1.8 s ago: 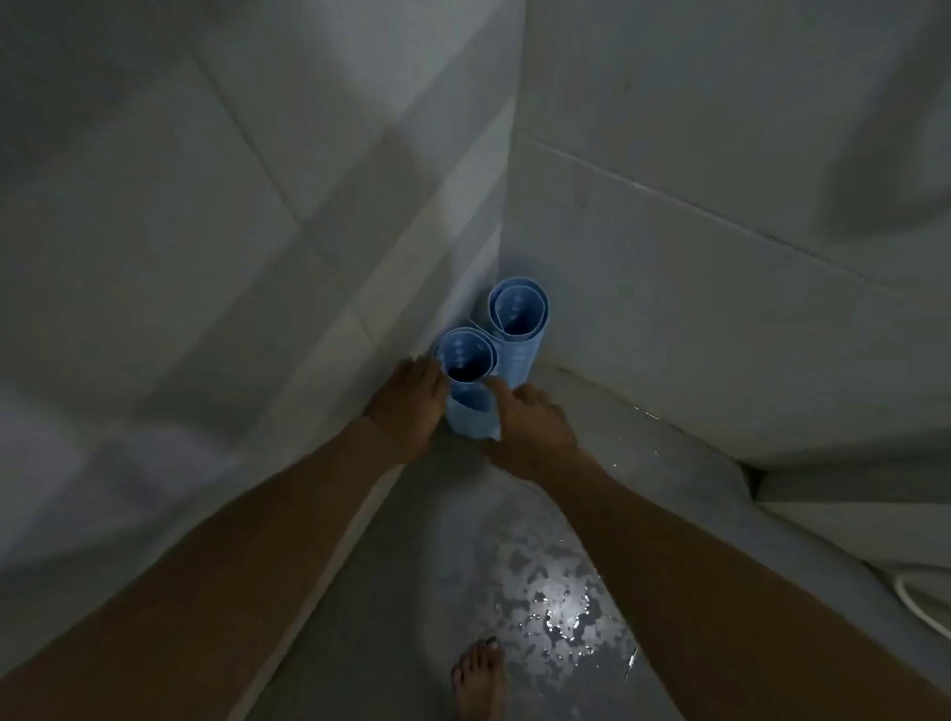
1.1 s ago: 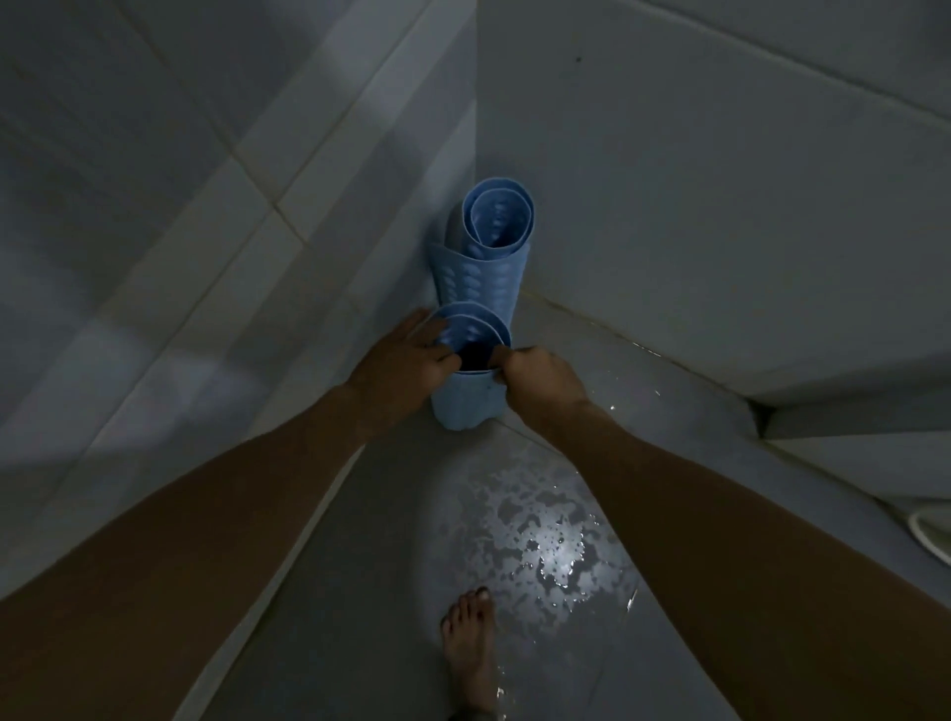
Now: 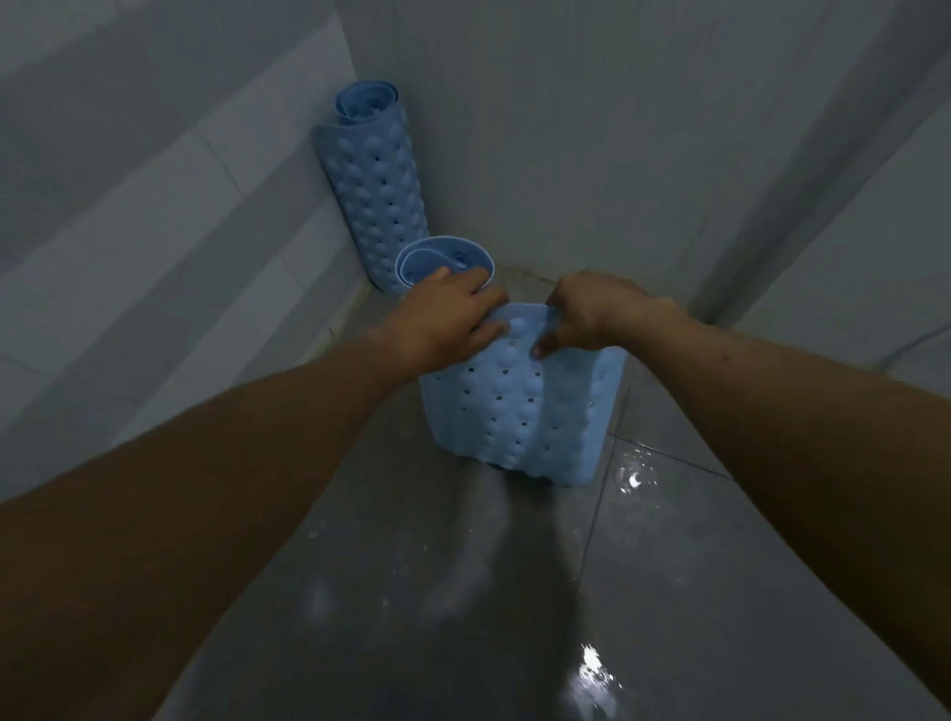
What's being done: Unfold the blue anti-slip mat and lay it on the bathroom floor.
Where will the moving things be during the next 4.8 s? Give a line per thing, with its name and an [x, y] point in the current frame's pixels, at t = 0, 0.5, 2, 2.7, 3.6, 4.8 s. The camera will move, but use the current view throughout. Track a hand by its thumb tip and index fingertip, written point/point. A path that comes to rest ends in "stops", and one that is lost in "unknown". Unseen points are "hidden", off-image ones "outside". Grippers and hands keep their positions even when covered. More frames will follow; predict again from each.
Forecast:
blue anti-slip mat: [513, 379] [509, 384] [619, 407] [580, 528] [575, 497] [611, 508]
left hand: [502, 325]/[490, 300] [475, 325]/[479, 255] [455, 259]/[449, 241] [504, 373]/[490, 370] [545, 400]/[528, 366] [516, 443]/[504, 400]
right hand: [528, 359]/[549, 329] [550, 336]/[575, 307] [784, 409]/[838, 386] [791, 507]/[839, 478] [660, 464]/[681, 434] [594, 453]/[611, 424]

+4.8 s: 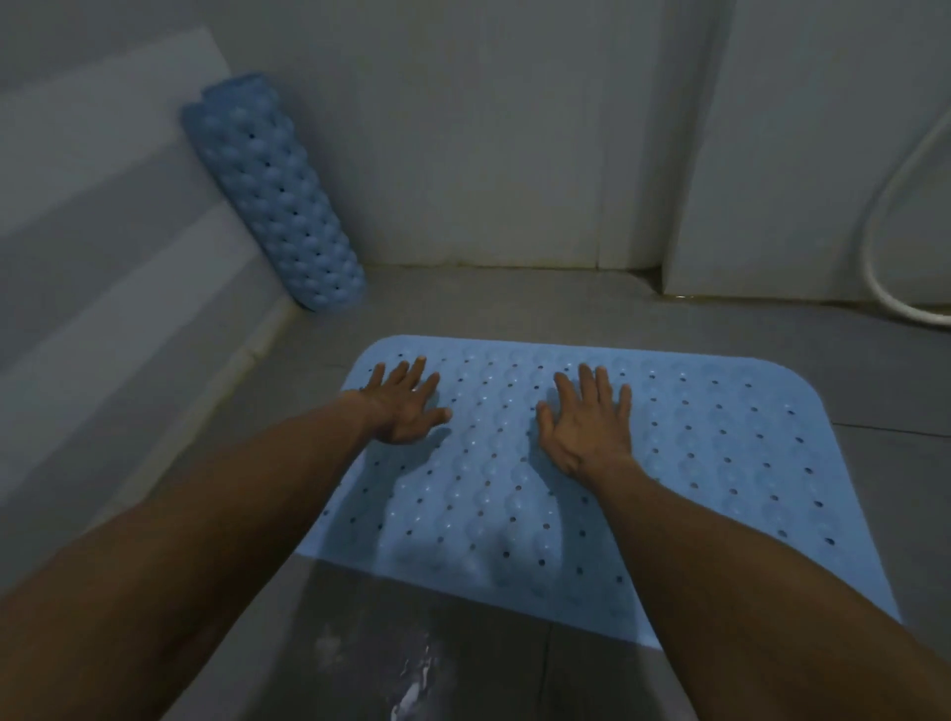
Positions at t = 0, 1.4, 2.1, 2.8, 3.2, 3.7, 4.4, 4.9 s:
blue anti-slip mat: [587, 476] [548, 457] stops
left hand: [450, 410]/[434, 370] [464, 366]/[462, 339] [465, 366]/[449, 337] [466, 366]/[447, 341] [466, 368]/[449, 342] [549, 374]/[524, 362] [639, 387]/[616, 357] [635, 390]/[615, 360]
right hand: [544, 401]/[562, 370] [497, 366]/[520, 343] [498, 368]/[525, 344] [497, 366]/[527, 342] [497, 366]/[525, 341] [599, 377]/[618, 352] [673, 392]/[687, 358] [673, 395]/[688, 361]

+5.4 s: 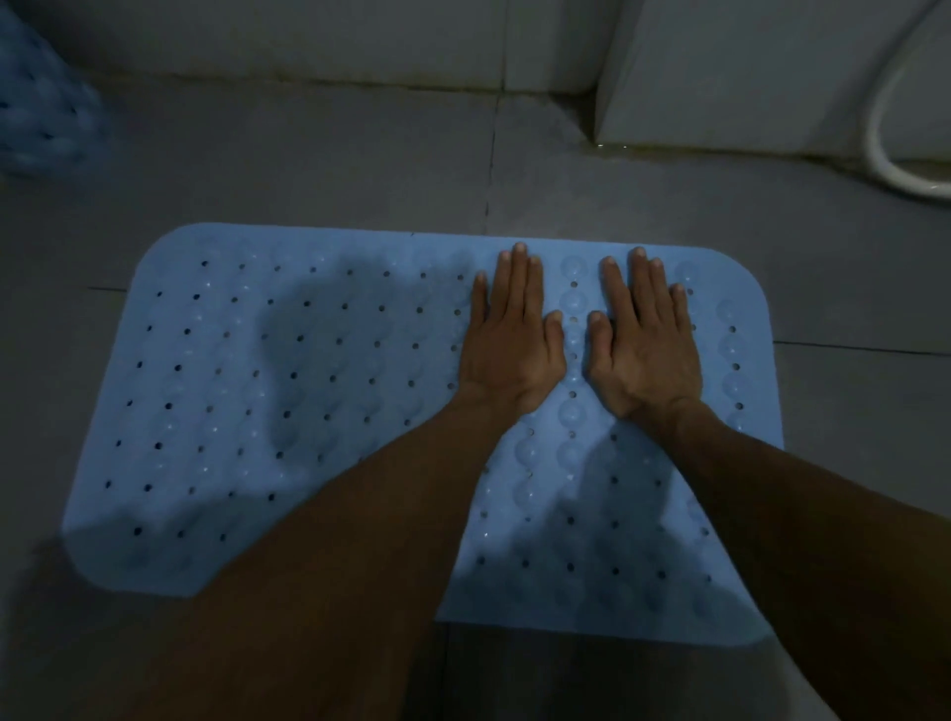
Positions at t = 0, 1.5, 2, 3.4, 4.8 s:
left hand: [549, 316]/[525, 265] [276, 418]/[251, 360] [284, 413]/[244, 358] [478, 463]/[447, 410] [561, 446]/[523, 384]
right hand: [597, 315]/[618, 259] [328, 436]/[368, 380] [338, 426]/[377, 377] [563, 462]/[593, 401] [601, 443]/[642, 383]

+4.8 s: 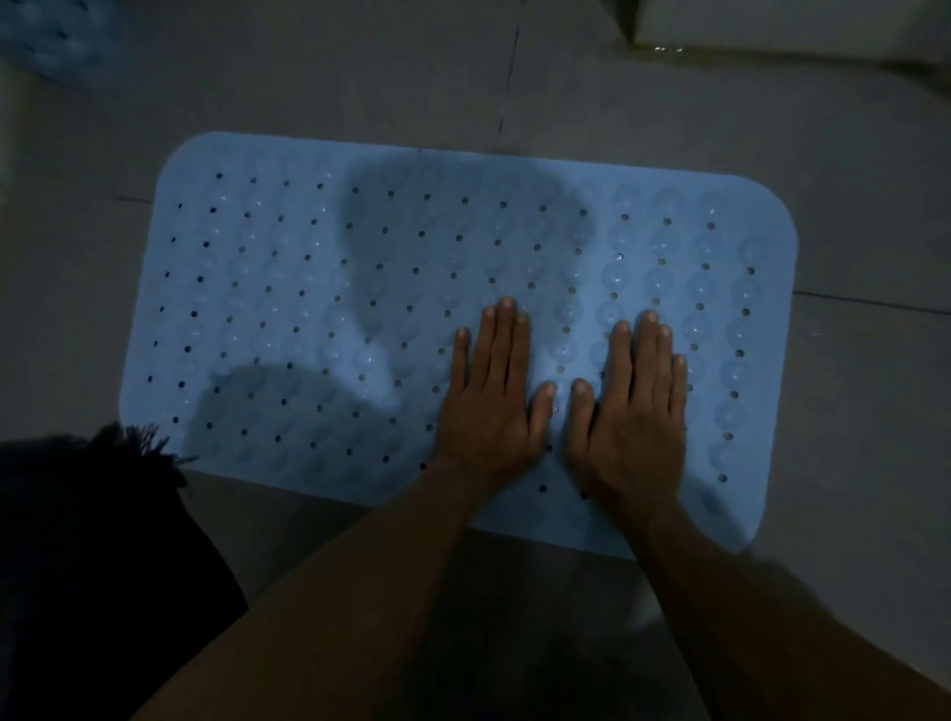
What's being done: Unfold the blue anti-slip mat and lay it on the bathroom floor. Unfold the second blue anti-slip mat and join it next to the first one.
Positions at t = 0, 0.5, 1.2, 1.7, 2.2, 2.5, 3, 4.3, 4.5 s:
blue anti-slip mat: [62, 36] [62, 36] [62, 36] [62, 36] [62, 36] outside outside [323, 66] [315, 89]
left hand: [545, 382]/[515, 319] [546, 381]/[514, 317] [537, 390]/[518, 322] [91, 167]/[30, 26] outside outside outside outside outside
right hand: [586, 382]/[637, 327] [586, 381]/[636, 327] [579, 380]/[627, 324] [263, 232]/[299, 129] unknown

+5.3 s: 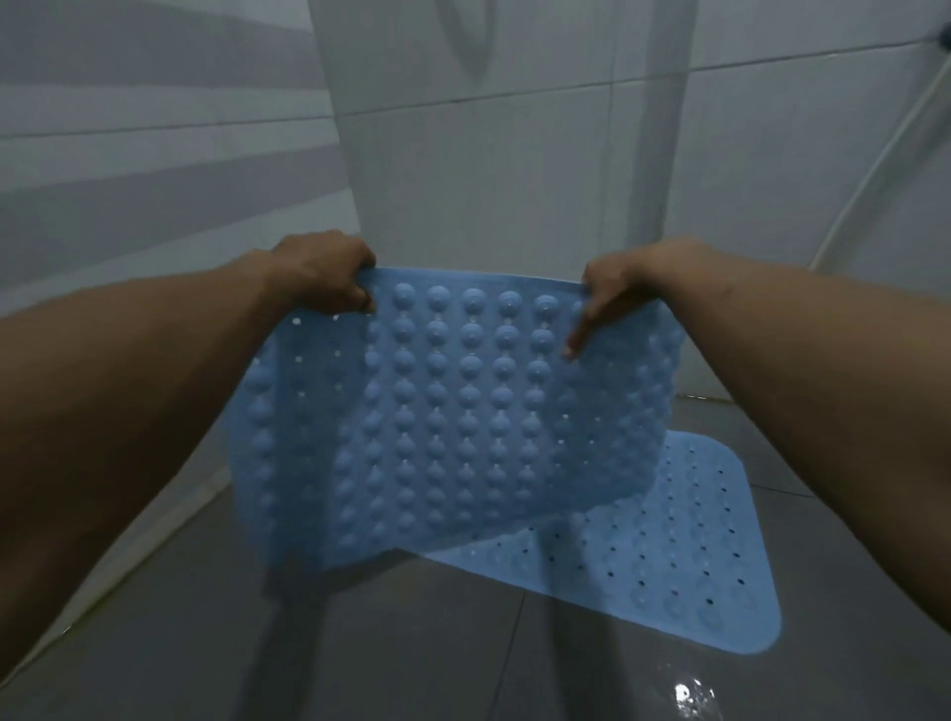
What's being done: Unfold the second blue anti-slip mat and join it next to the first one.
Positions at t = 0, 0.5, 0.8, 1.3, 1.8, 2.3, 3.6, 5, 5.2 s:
blue anti-slip mat: [461, 409] [438, 422] [441, 424] [448, 503] [504, 665] [489, 677] outside outside outside
left hand: [380, 307]/[366, 277] [337, 345]/[326, 326] [337, 346]/[329, 324] [334, 366]/[335, 353] [403, 496]/[404, 471] [463, 555]/[460, 514] [413, 638]/[415, 579] [354, 619]/[362, 575] [356, 614]/[364, 574]
right hand: [561, 358]/[606, 331] [560, 361]/[600, 316] [611, 370]/[659, 338] [610, 430]/[654, 403] [659, 594]/[690, 541] [573, 584]/[603, 550] [547, 666]/[583, 618] [376, 619]/[410, 578] [378, 614]/[413, 576]

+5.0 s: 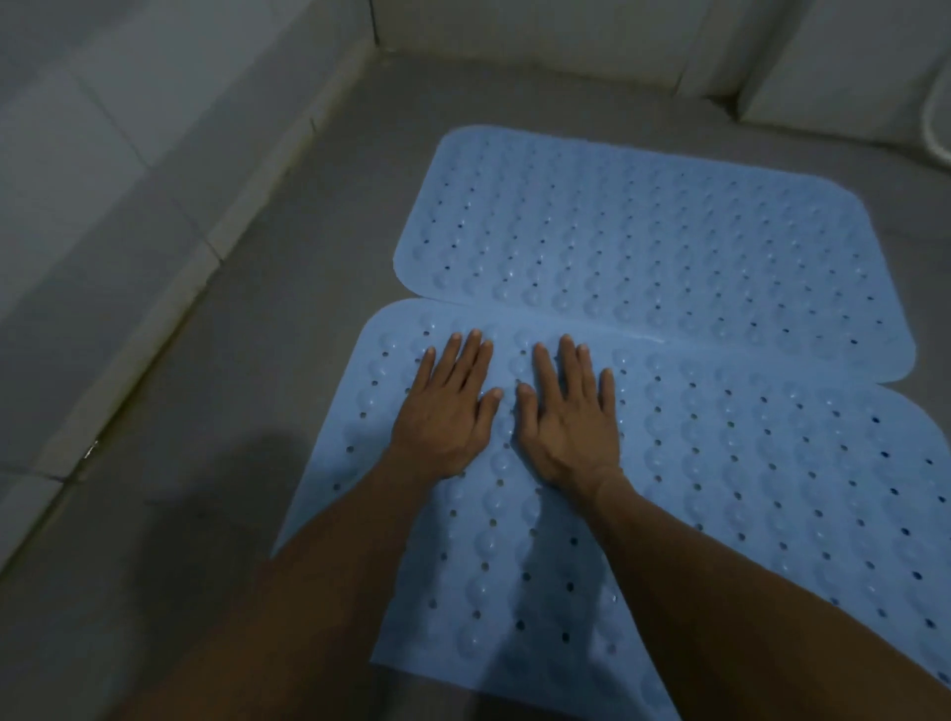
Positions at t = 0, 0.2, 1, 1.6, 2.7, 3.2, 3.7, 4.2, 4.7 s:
left hand: [493, 391]/[479, 346] [491, 386]/[480, 344] [488, 385]/[462, 339] [492, 385]/[466, 337] [756, 432]/[730, 382] [745, 432]/[724, 382] [743, 433]/[725, 382] [738, 427]/[708, 394] [519, 503]/[493, 454]
right hand: [524, 388]/[545, 345] [526, 383]/[549, 341] [526, 384]/[565, 344] [530, 379]/[564, 342] [807, 443]/[829, 400] [798, 442]/[824, 400] [797, 441]/[825, 399] [793, 443]/[818, 399] [588, 497]/[612, 439]

